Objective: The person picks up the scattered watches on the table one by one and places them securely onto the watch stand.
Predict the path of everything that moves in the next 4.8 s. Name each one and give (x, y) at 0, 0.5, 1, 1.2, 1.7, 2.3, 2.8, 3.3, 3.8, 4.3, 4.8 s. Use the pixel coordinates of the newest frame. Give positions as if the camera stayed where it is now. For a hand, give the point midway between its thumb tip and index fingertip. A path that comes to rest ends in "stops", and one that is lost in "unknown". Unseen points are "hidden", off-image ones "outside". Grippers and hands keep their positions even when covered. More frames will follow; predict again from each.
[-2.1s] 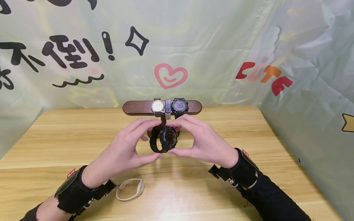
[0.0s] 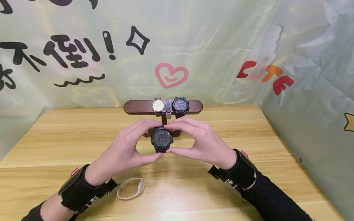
black digital sports watch: (161, 139) (160, 139) (159, 137) (156, 135) (146, 127) (119, 111) (111, 107) (115, 107) (120, 107) (126, 107) (134, 107)
left hand: (165, 141) (165, 142) (163, 140) (160, 138) (149, 128) (122, 114) (116, 109) (118, 109) (124, 109) (130, 109) (138, 110)
right hand: (169, 141) (168, 142) (171, 137) (178, 128) (196, 111) (200, 108) stops

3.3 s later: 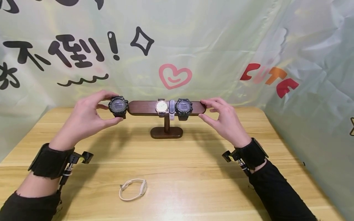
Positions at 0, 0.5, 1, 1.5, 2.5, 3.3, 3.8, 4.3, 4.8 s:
black digital sports watch: (118, 107) (123, 107) (129, 107) (137, 108) (146, 108) stops
left hand: (122, 109) (127, 109) (133, 110) (141, 110) (150, 111) (150, 110) (150, 110) (145, 109) (144, 109)

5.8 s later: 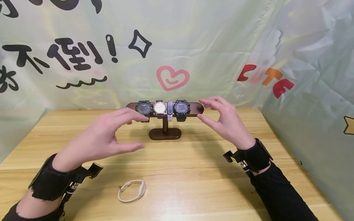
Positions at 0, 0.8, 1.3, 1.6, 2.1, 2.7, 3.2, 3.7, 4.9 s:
white analog watch: (135, 190) (135, 190) (135, 190) (135, 190) (135, 190) (135, 190) (142, 189) (142, 185) (142, 179)
left hand: (148, 134) (155, 177) (150, 183) (148, 187) (147, 194) (144, 198) (143, 198) (143, 191) (143, 182)
right hand: (202, 109) (188, 131) (179, 149) (174, 159) (169, 170) (166, 175) (166, 175) (167, 174) (169, 170)

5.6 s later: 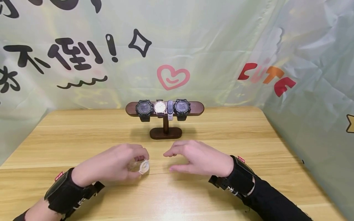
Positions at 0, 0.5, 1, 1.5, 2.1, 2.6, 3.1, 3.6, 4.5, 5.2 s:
white analog watch: (144, 167) (146, 152) (149, 144) (154, 146) (156, 148) (158, 149) (158, 149) (159, 149) (177, 128) (199, 108)
left hand: (146, 170) (150, 155) (152, 147) (156, 148) (158, 151) (159, 152) (160, 151) (160, 152) (136, 122) (132, 113)
right hand: (170, 165) (168, 157) (167, 148) (165, 148) (162, 151) (162, 151) (162, 152) (163, 152) (182, 131) (205, 109)

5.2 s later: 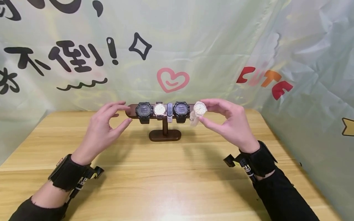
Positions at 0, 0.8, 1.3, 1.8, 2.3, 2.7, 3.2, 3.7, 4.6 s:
white analog watch: (199, 110) (215, 102) (208, 106) (201, 110) (198, 110) (196, 111) stops
left hand: (132, 115) (134, 115) (133, 116) (134, 116) (134, 116) (134, 116) (134, 116) (123, 110) (118, 123)
right hand: (204, 111) (220, 103) (212, 107) (205, 110) (202, 111) (199, 112) (198, 112) (215, 108) (222, 122)

